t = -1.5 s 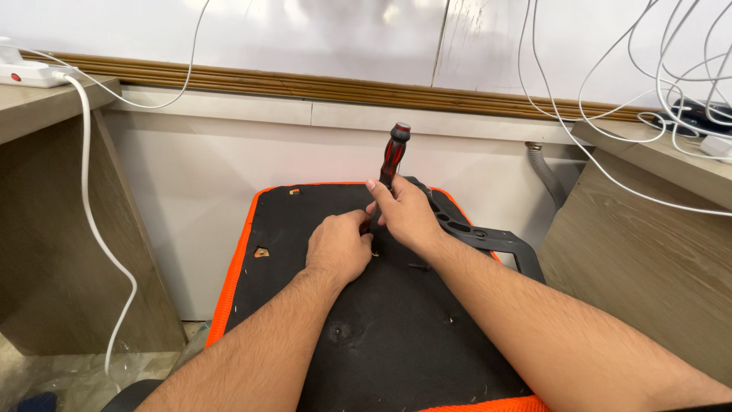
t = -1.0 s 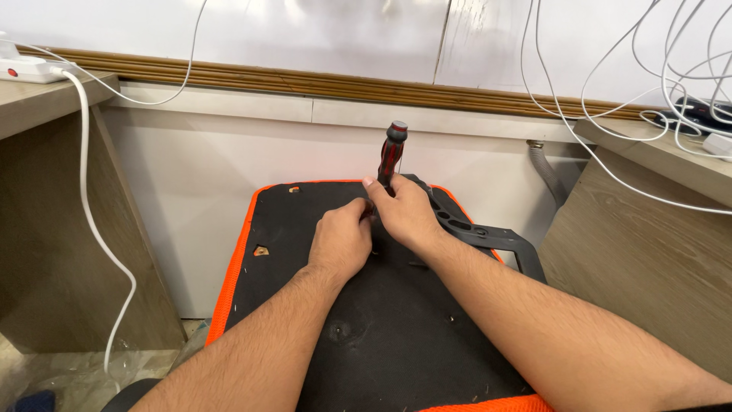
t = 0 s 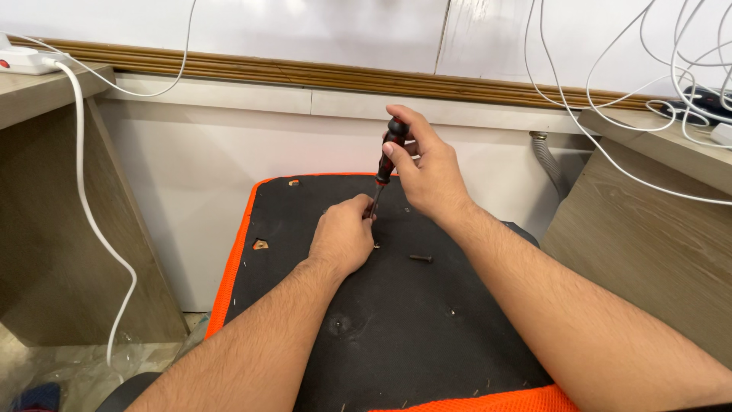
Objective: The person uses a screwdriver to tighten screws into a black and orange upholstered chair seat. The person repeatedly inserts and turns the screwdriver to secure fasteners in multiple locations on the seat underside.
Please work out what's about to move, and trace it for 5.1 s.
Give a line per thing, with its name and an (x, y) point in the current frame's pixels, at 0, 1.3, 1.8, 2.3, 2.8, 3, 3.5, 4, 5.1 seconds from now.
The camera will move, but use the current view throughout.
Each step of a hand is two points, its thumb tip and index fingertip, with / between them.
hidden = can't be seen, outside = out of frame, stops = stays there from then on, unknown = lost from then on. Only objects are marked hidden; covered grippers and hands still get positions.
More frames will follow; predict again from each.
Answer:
red and black screwdriver: (385, 167) (395, 168) (403, 171) (402, 170) (395, 167) stops
right hand: (390, 147)/(390, 109) (393, 155)/(401, 122) (405, 158)/(414, 120) (403, 160)/(411, 117) (396, 155)/(399, 111) (384, 158)/(398, 118) (383, 159)/(396, 114) (384, 157)/(397, 116) (383, 146)/(407, 143)

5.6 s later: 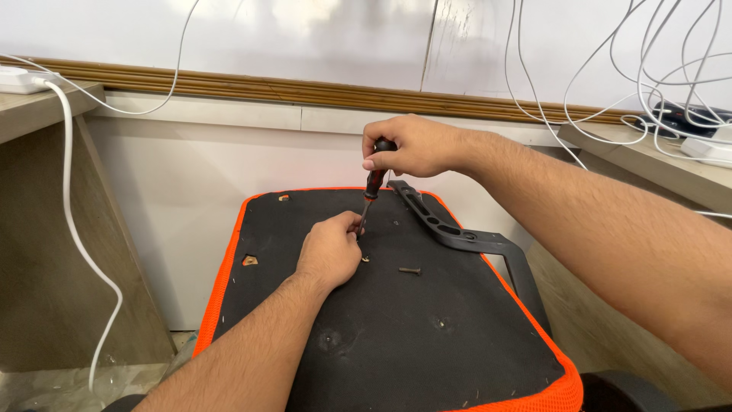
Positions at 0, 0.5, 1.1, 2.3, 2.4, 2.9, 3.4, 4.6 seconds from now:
right hand: (370, 166)/(379, 165) (368, 173)/(374, 163) (360, 161)/(366, 162) (367, 167)/(385, 162) (370, 168)/(398, 161) (362, 169)/(388, 163) (360, 173)/(382, 165) (358, 160)/(392, 164)

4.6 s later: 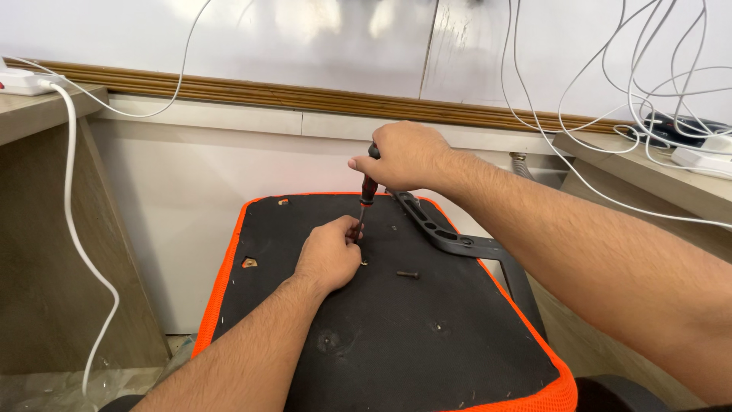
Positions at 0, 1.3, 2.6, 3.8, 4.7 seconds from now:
red and black screwdriver: (369, 188) (379, 193) (389, 189) (379, 188) (380, 190)
left hand: (346, 243)/(359, 229) (347, 241)/(358, 229) (363, 250)/(364, 233) stops
right hand: (356, 165)/(390, 169) (408, 139)/(391, 152) (411, 141)/(398, 154) (403, 132)/(388, 151) (412, 131)/(383, 153)

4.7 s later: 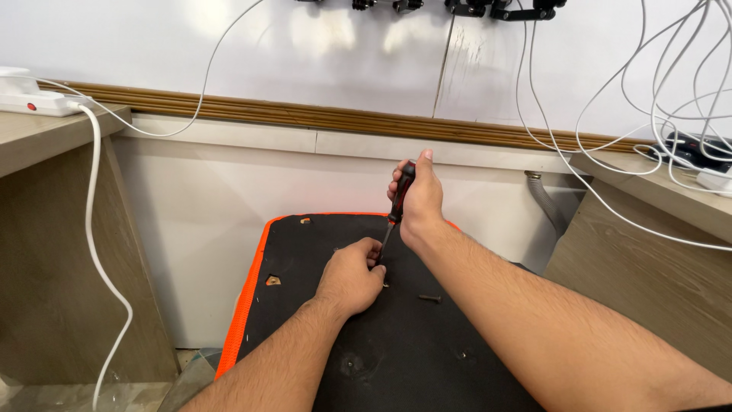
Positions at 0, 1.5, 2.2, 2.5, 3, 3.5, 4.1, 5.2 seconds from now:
left hand: (381, 269)/(378, 247) (363, 271)/(373, 258) (368, 271)/(373, 262) (368, 273)/(373, 261) (369, 273)/(373, 261) (370, 274)/(373, 262) (373, 272)/(373, 261) (386, 240)/(386, 232)
right hand: (431, 147)/(401, 169) (433, 147)/(403, 167) (424, 143)/(412, 165) (445, 155)/(415, 167) (456, 158)/(431, 177) (420, 142)/(406, 168) (412, 145)/(404, 168) (397, 150)/(391, 170)

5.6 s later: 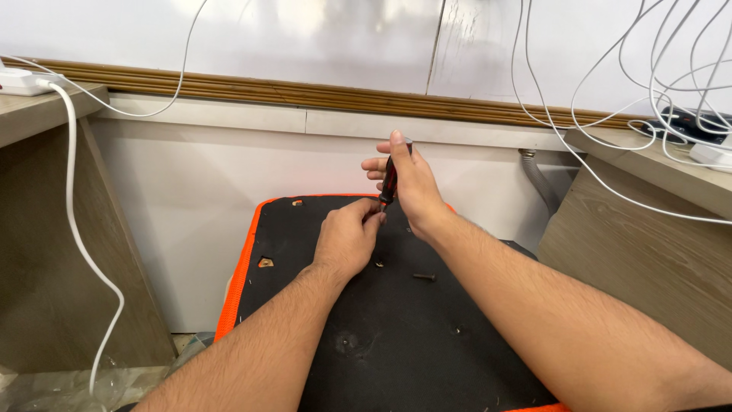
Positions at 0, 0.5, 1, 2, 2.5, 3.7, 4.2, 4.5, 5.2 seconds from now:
red and black screwdriver: (389, 188) (389, 181) (399, 188) (418, 199) (424, 199) (459, 184) (457, 205) (447, 202) (445, 210)
left hand: (382, 213)/(381, 211) (378, 219)/(379, 218) (378, 223)/(381, 219) (365, 243)/(362, 238) (371, 251)/(364, 239) (361, 239)/(364, 233) (362, 243)/(365, 230) (360, 249)/(367, 234) (376, 254)/(374, 251)
right hand: (400, 133)/(378, 149) (378, 204)/(375, 196) (376, 212)/(368, 217) (383, 211)/(372, 225) (391, 207)/(376, 221) (432, 201)/(425, 203) (430, 202)/(424, 207) (420, 208)/(416, 208) (417, 213)/(413, 221)

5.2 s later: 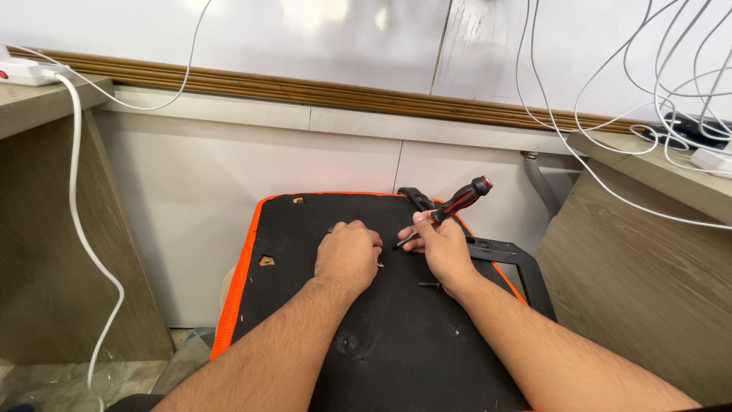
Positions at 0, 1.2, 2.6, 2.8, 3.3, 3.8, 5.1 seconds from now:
red and black screwdriver: (447, 209) (442, 208) (451, 211) (448, 209) (462, 212) (460, 213) (421, 210)
left hand: (378, 252)/(376, 250) (369, 240)/(366, 242) (402, 266)/(379, 257) (399, 257)/(381, 257) (368, 233)/(360, 237) (350, 234)/(356, 231) (389, 239)/(386, 230)
right hand: (419, 213)/(415, 220) (414, 214)/(408, 222) (428, 209)/(419, 221) (422, 212)/(413, 222) (440, 206)/(430, 218) (437, 206)/(428, 219) (418, 218)/(415, 217)

